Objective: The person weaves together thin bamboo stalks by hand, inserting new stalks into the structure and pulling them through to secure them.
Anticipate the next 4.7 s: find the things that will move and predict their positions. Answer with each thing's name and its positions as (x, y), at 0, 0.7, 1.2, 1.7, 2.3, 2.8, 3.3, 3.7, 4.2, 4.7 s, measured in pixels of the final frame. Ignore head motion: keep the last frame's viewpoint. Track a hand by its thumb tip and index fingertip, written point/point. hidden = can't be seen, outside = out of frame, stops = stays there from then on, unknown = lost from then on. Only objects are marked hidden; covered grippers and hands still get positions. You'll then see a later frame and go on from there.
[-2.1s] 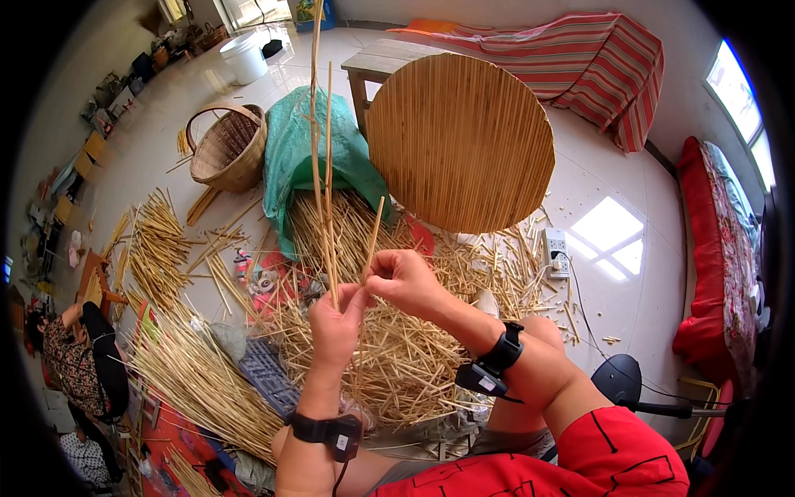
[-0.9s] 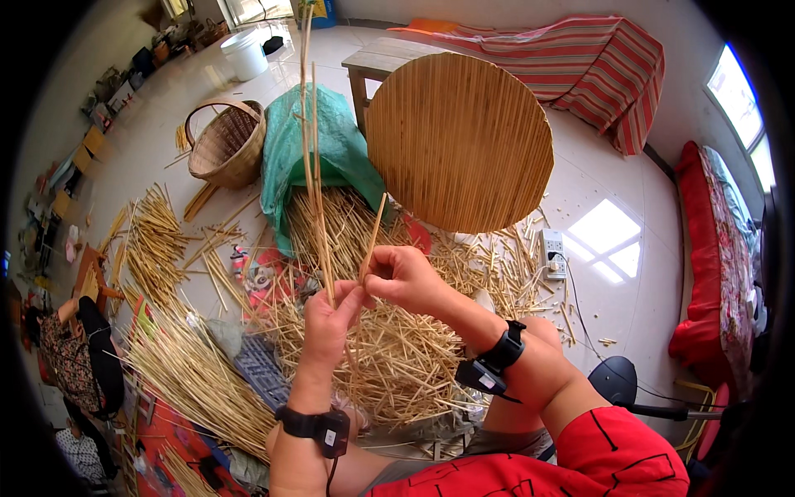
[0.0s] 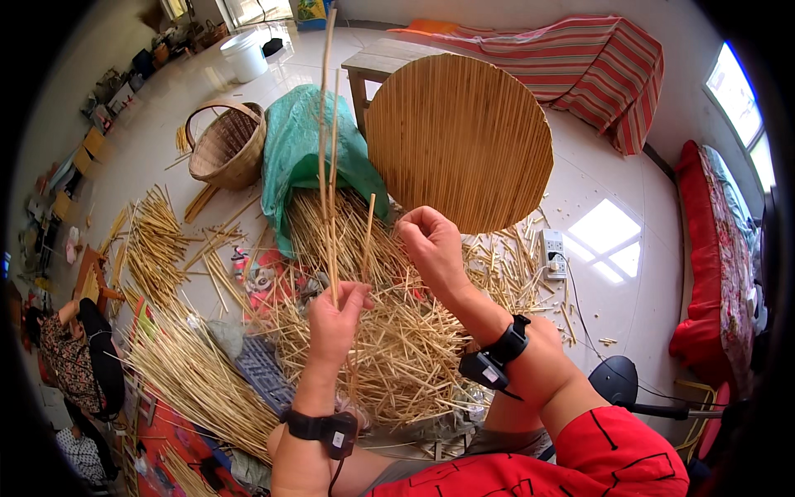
short pale bamboo stalk: (366, 252) (372, 253) (372, 251) (370, 252) (336, 252) (345, 251) (363, 252) (344, 252) (319, 255) (313, 265)
long slender bamboo stalk: (333, 196) (337, 195) (337, 193) (338, 192) (289, 198) (288, 200) (310, 197) (290, 200) (250, 206) (241, 208)
long tan bamboo stalk: (322, 168) (327, 167) (325, 164) (326, 163) (278, 176) (272, 177) (296, 172) (276, 179) (234, 185) (225, 186)
left hand: (364, 287)/(368, 292) (364, 288)/(366, 291) (364, 289)/(372, 292) (365, 288)/(374, 294) (342, 281)/(349, 283) (344, 281)/(345, 283) (359, 287)/(358, 291) (347, 281)/(345, 286) (323, 271)/(329, 271) (311, 273)/(320, 269)
right hand: (402, 229)/(402, 230) (377, 263)/(375, 263) (375, 257)/(375, 262) (378, 254)/(376, 263) (366, 299)/(371, 297) (355, 294)/(358, 280) (365, 254)/(368, 262) (357, 279)/(364, 277) (351, 333)/(354, 328) (345, 327)/(342, 329)

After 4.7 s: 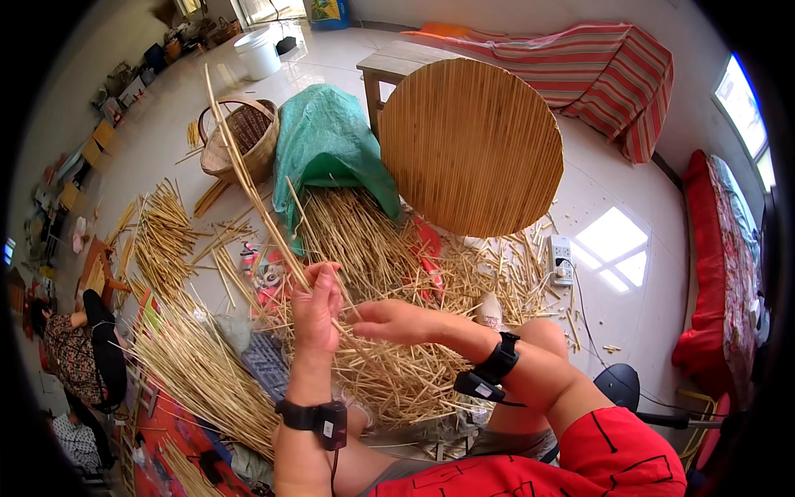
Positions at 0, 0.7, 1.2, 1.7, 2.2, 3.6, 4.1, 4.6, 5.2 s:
short pale bamboo stalk: (327, 261) (306, 265) (298, 287) (148, 350) (113, 385) hidden hidden hidden hidden
long slender bamboo stalk: (257, 203) (299, 196) (324, 221) (420, 149) (389, 152) (361, 182) (339, 196) (356, 199) (355, 201)
long tan bamboo stalk: (242, 180) (282, 171) (298, 204) (409, 123) (370, 129) (388, 142) (359, 143) (362, 145) (355, 146)
left hand: (325, 269)/(334, 265) (324, 265)/(348, 254) (283, 265)/(296, 237) (77, 307)/(85, 281) (106, 377)/(113, 369) (385, 301)/(380, 298) (364, 288)/(367, 290) (374, 291)/(372, 299) (369, 291)/(368, 299)
right hand: (356, 323)/(352, 325) (351, 313)/(351, 324) (352, 301)/(356, 311) (409, 221)/(401, 226) (394, 240)/(391, 245) (374, 248)/(373, 249) (367, 268)/(365, 272) (376, 277)/(375, 278) (370, 280)/(370, 282)

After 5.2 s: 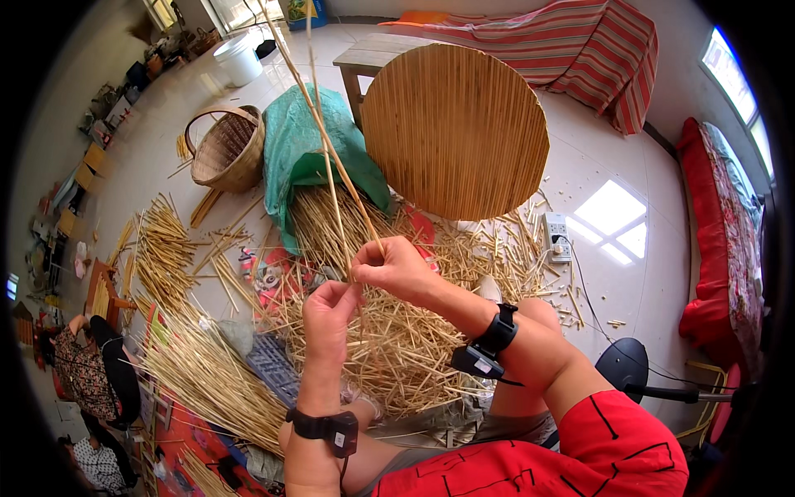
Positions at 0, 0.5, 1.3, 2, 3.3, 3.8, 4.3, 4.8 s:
long slender bamboo stalk: (334, 196) (341, 197) (340, 193) (349, 193) (343, 191) (348, 191) (365, 188) (356, 192)
long tan bamboo stalk: (329, 143) (342, 141) (361, 137) (377, 137) (351, 135) (361, 133) (390, 131) (350, 141)
right hand: (356, 272)/(356, 275) (360, 267)/(358, 271) (357, 259)/(356, 265) (358, 251)/(361, 260) (363, 268)/(361, 269) (363, 263)/(364, 268) (366, 251)/(367, 257) (365, 272)/(365, 274)

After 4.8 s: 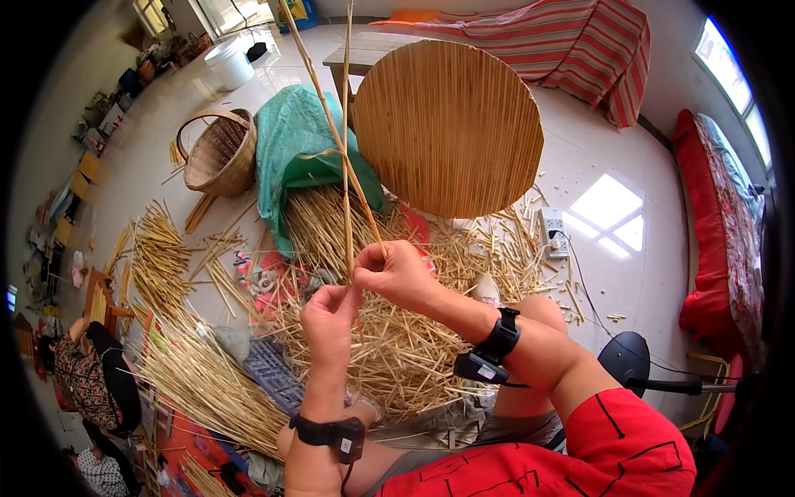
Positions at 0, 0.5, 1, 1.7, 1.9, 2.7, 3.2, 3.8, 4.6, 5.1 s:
long slender bamboo stalk: (347, 193) (341, 192) (334, 193) (334, 192) (330, 192) (337, 191) (351, 190) (312, 200) (246, 225) (351, 180)
long tan bamboo stalk: (339, 140) (371, 140) (343, 140) (343, 140) (348, 139) (363, 136) (378, 130) (346, 133) (283, 183) (389, 110)
left hand: (356, 285)/(355, 294) (358, 290)/(359, 289) (355, 287)/(355, 291) (352, 287)/(358, 290) (353, 289)/(361, 291) (345, 288)/(360, 294) (358, 292)/(368, 293) (331, 281)/(334, 281) (293, 278)/(296, 271) (382, 306)/(382, 304)
right hand: (359, 275)/(359, 276) (358, 267)/(356, 274) (357, 278)/(357, 282) (357, 279)/(357, 283) (356, 281)/(357, 286) (354, 276)/(354, 282) (361, 255)/(359, 251) (358, 258)/(363, 261) (359, 317)/(371, 317) (367, 226)/(373, 228)

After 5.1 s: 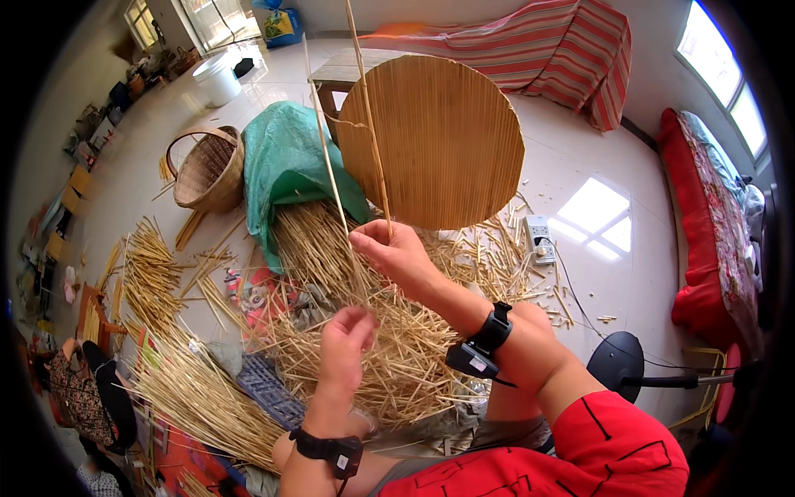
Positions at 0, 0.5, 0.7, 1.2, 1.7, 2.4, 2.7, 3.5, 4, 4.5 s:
long slender bamboo stalk: (337, 196) (323, 206) (339, 212) (340, 218) (340, 217) (343, 218) (343, 217) (342, 218) (328, 218) (322, 219)
long tan bamboo stalk: (371, 128) (346, 152) (331, 161) (349, 160) (355, 161) (355, 161) (361, 160) (379, 160) (329, 164) (359, 161)
left hand: (370, 317)/(370, 315) (351, 300)/(346, 290) (340, 300)/(336, 290) (347, 301)/(347, 308) (348, 303)/(345, 312) (350, 305)/(344, 312) (351, 305)/(346, 312) (352, 306)/(358, 307) (346, 299)/(351, 303) (341, 302)/(352, 303)
right hand: (353, 240)/(359, 242) (342, 279)/(347, 283) (340, 284)/(343, 288) (348, 281)/(346, 284) (349, 280)/(349, 284) (349, 281)/(351, 286) (351, 281)/(351, 285) (354, 274)/(351, 281) (345, 291)/(346, 291) (346, 284)/(345, 290)

